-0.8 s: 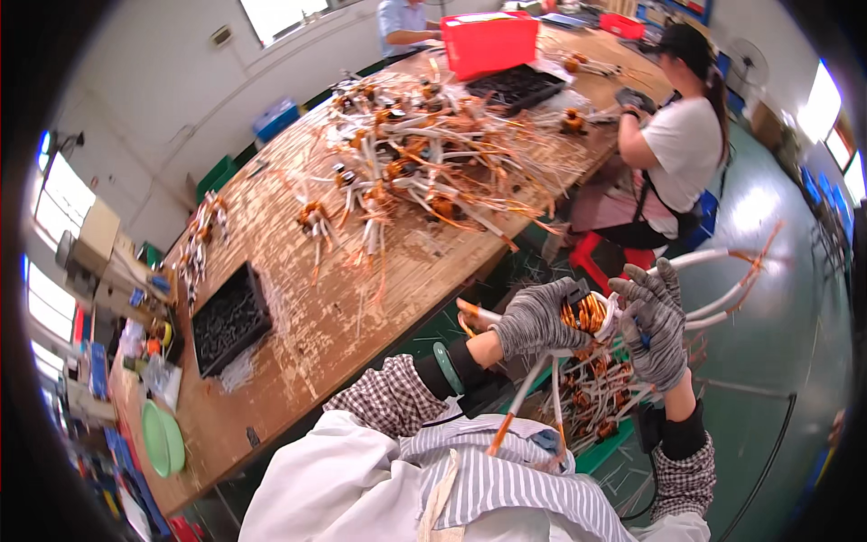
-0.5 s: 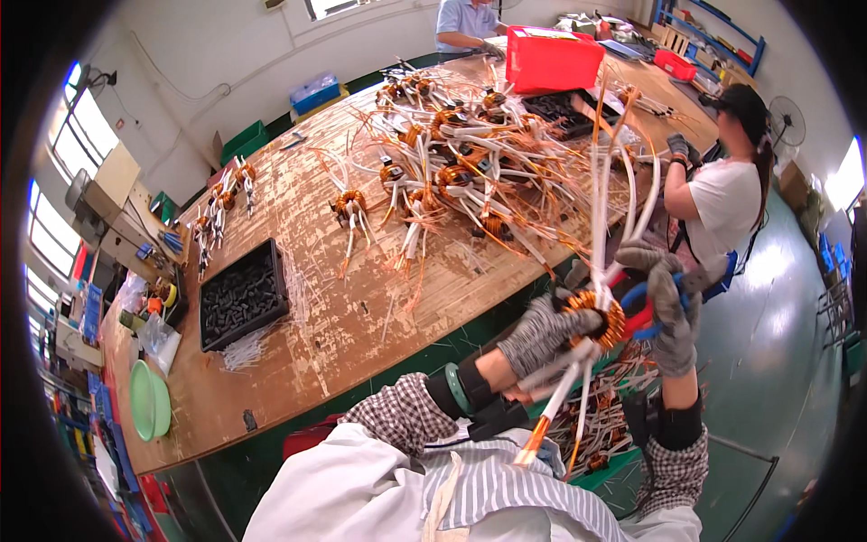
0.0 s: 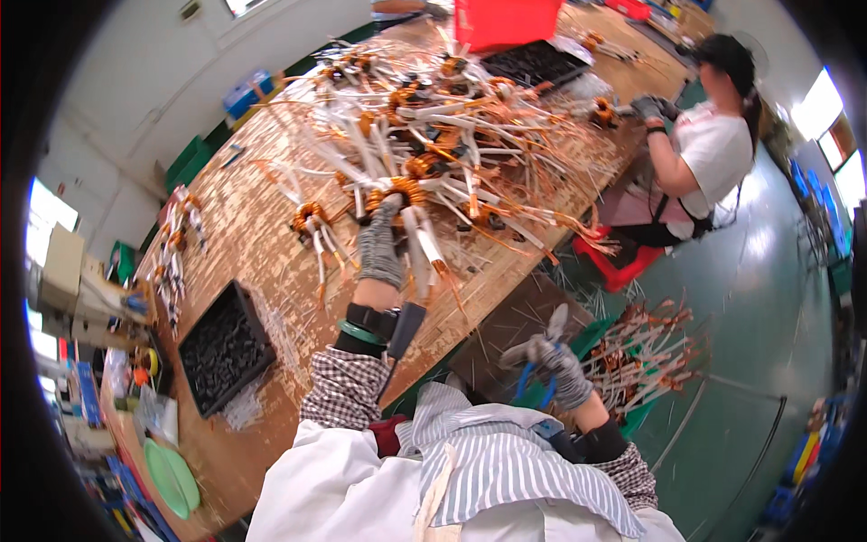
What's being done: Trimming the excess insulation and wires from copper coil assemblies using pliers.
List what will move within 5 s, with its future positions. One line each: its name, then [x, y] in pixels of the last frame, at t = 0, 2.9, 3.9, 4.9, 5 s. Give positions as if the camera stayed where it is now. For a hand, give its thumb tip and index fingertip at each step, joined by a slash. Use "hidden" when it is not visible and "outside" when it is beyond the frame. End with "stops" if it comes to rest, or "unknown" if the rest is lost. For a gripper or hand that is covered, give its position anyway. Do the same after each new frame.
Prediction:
blue-handled cutting pliers: [547, 355] [754, 379] hidden [695, 430] [693, 432]
left hand: [396, 200]/[397, 200] [644, 427]/[654, 397] [681, 430]/[691, 388] [690, 435]/[690, 390] [690, 433]/[690, 389]
right hand: [542, 341]/[531, 355] [739, 393]/[735, 379] [705, 431]/[711, 423] [689, 437]/[695, 430] [688, 437]/[693, 432]

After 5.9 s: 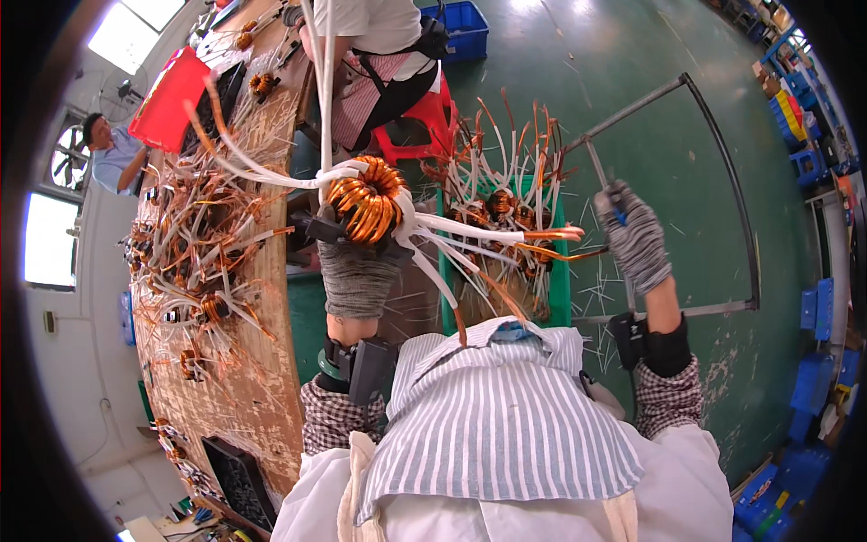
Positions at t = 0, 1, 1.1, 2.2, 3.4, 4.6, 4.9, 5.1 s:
blue-handled cutting pliers: [614, 207] [496, 240] [499, 240] [505, 233] [562, 267] [487, 274] stops
copper coil with white leads: [366, 199] [388, 228] [390, 229] [409, 224] [403, 218] [394, 229] stops
left hand: [334, 213]/[361, 192] [334, 236]/[386, 199] [334, 237]/[386, 201] [352, 224]/[400, 195] [387, 210]/[419, 190] [373, 234]/[402, 200] [375, 239]/[402, 202] [366, 239]/[401, 204]
right hand: [601, 200]/[606, 194] [499, 242]/[505, 212] [498, 243]/[504, 212] [494, 208]/[496, 206] [527, 262]/[514, 245] [469, 278]/[468, 258] [463, 285]/[458, 261] [462, 286]/[459, 264]

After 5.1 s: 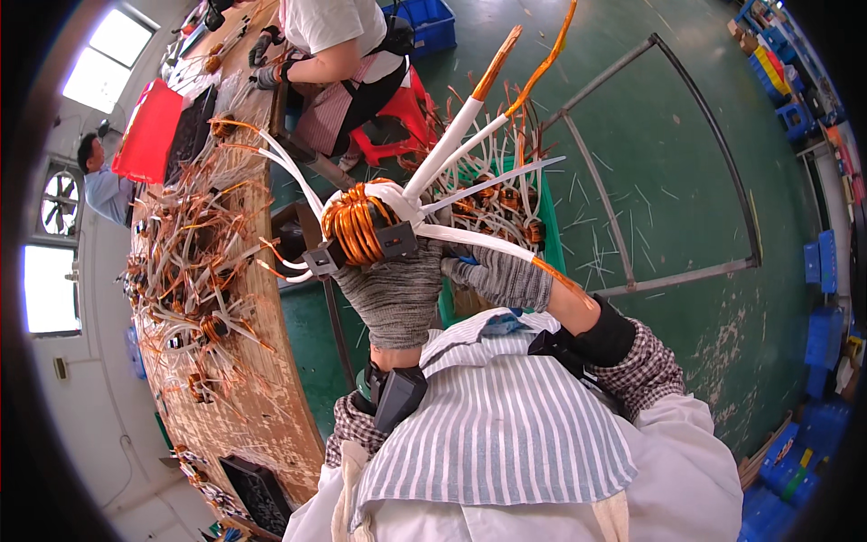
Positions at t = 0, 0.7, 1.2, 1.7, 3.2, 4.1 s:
blue-handled cutting pliers: [462, 257] [468, 251] [486, 252] [478, 256] [487, 262] hidden
copper coil with white leads: [362, 225] [374, 225] [385, 224] [383, 224] [396, 228] [385, 218]
left hand: [338, 240]/[369, 201] [342, 248]/[380, 207] [351, 243]/[394, 204] [363, 248]/[394, 202] [374, 241]/[402, 205] [375, 223]/[376, 197]
right hand: [443, 275]/[439, 253] [455, 265]/[438, 245] [472, 269]/[446, 251] [468, 278]/[448, 256] [476, 279]/[463, 260] [491, 320]/[495, 314]

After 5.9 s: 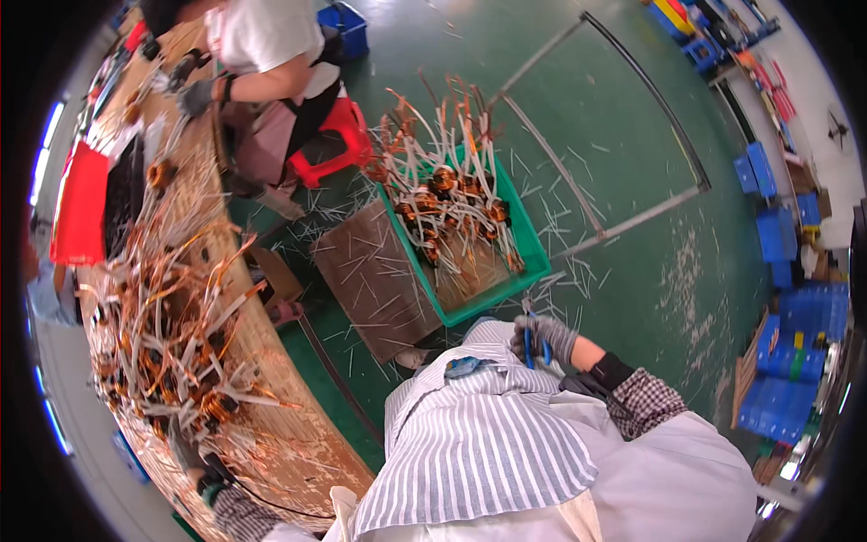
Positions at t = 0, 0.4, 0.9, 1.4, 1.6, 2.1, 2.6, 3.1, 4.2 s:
blue-handled cutting pliers: [530, 336] [516, 269] [475, 178] [489, 205] [525, 218] [655, 177] [613, 198] [513, 250] [558, 190]
copper coil with white leads: [497, 213] [497, 213] [495, 211] [493, 206] [518, 210] [475, 257] [408, 275] [425, 286] [445, 278]
left hand: [183, 431]/[171, 417] [307, 426]/[280, 412] [420, 427]/[408, 417] [440, 403]/[428, 393] [442, 370]/[430, 363] [482, 295]/[455, 230] [447, 275]/[400, 257] [448, 292]/[405, 277] [440, 296]/[419, 265]
right hand: [518, 320]/[516, 330] [527, 277]/[528, 271] [477, 182]/[481, 177] [489, 210]/[488, 203] [522, 223]/[520, 211] [619, 244]/[602, 235] [602, 212]/[587, 209] [537, 267]/[528, 228] [556, 243]/[544, 225]

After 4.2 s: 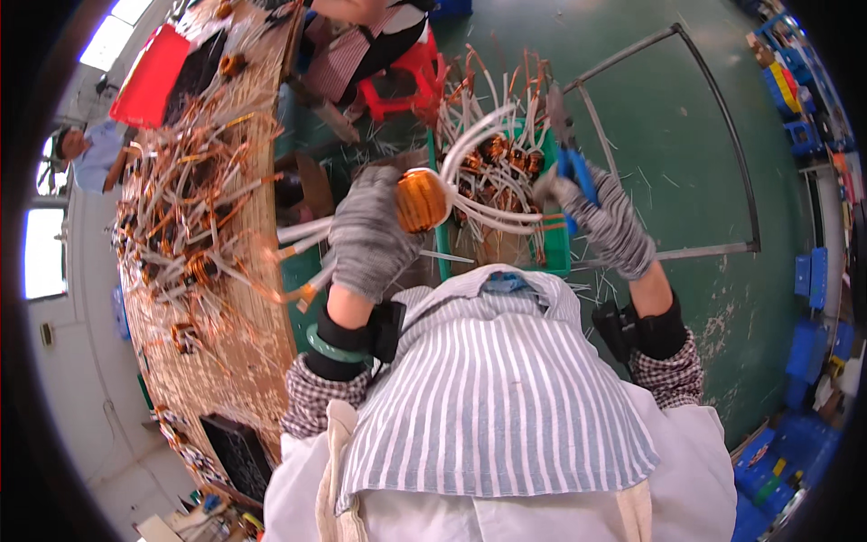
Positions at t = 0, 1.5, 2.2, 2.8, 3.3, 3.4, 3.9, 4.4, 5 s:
blue-handled cutting pliers: [568, 149] [498, 149] [437, 71] [446, 97] [454, 142] [439, 152] [432, 167] [444, 177] [483, 164]
copper coil with white leads: [420, 199] [348, 141] [322, 205] [327, 206] [355, 214] [354, 217] [357, 226] [366, 228] [380, 230]
left hand: [415, 221]/[400, 179] [396, 162]/[337, 112] [345, 224]/[303, 167] [394, 245]/[318, 167] [395, 248]/[348, 178] [396, 250]/[348, 179] [396, 262]/[346, 179] [407, 270]/[358, 178] [422, 274]/[368, 185]
right hand: [547, 204]/[545, 185] [477, 163]/[479, 142] [426, 119]/[411, 101] [463, 127]/[420, 138] [478, 160]/[455, 118] [481, 163]/[453, 122] [474, 164]/[437, 121] [511, 165]/[460, 130] [501, 170]/[499, 134]

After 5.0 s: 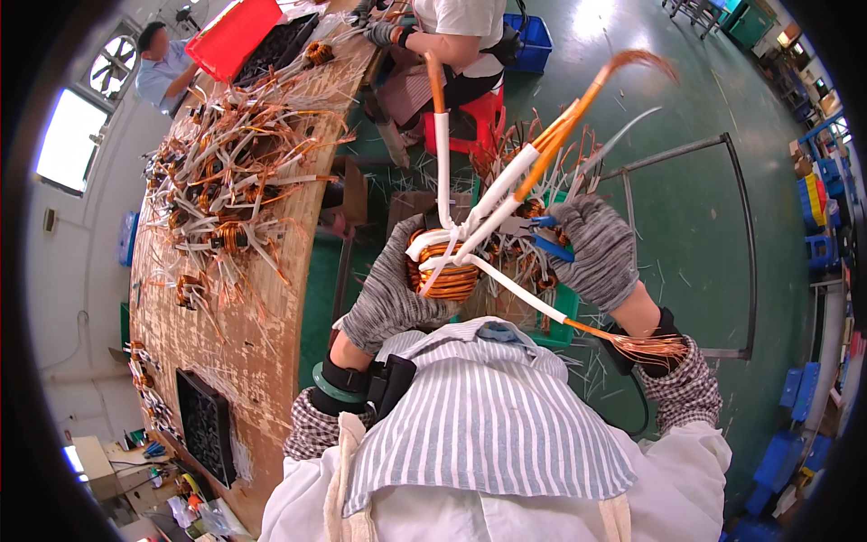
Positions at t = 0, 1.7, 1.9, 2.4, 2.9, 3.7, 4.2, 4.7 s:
blue-handled cutting pliers: [534, 233] [603, 260] [570, 232] [518, 258] [507, 299] [556, 391] [541, 433] [555, 405]
copper coil with white leads: [442, 266] [366, 247] [290, 219] [153, 220] hidden hidden hidden hidden
left hand: [461, 312]/[431, 220] [348, 244]/[366, 219] [298, 222]/[282, 185] [142, 218]/[151, 212] [197, 206]/[178, 204] [468, 209]/[446, 187] [482, 168]/[476, 165] [501, 283]/[500, 274]
right hand: [547, 243]/[555, 212] [583, 250]/[587, 243] [557, 239]/[560, 238] [506, 266]/[508, 264] [492, 302]/[501, 306] [550, 387]/[554, 393] [531, 434]/[533, 437] [544, 407]/[545, 408]

